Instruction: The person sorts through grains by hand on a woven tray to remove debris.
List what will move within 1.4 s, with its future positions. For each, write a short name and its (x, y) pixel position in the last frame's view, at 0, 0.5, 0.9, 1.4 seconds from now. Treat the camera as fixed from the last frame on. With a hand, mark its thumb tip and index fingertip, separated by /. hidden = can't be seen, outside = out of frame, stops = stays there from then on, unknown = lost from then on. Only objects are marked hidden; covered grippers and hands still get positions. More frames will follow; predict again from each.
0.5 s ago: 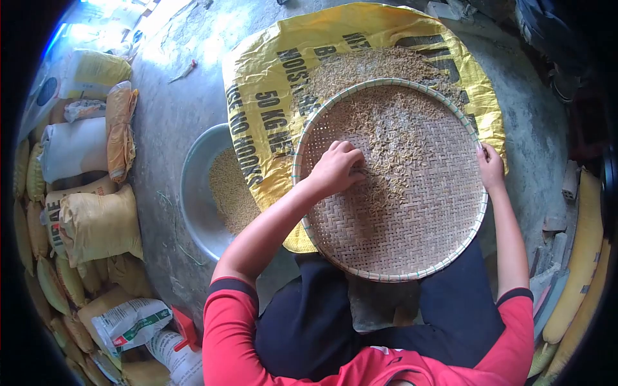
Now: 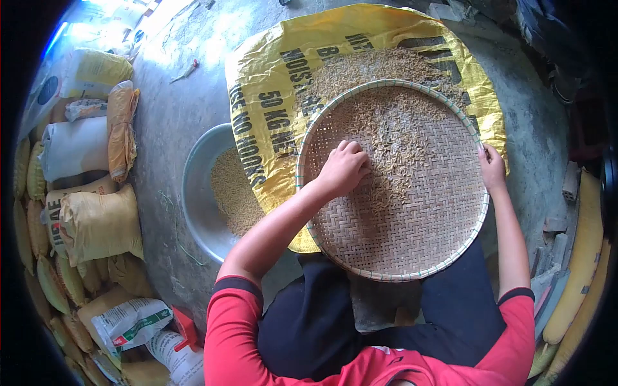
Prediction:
pinch of rice grains: (368, 166) (373, 164) (283, 176) hidden
left hand: (366, 172)/(365, 165) (372, 169)/(369, 161) (294, 179)/(291, 169) (333, 172)/(334, 160)

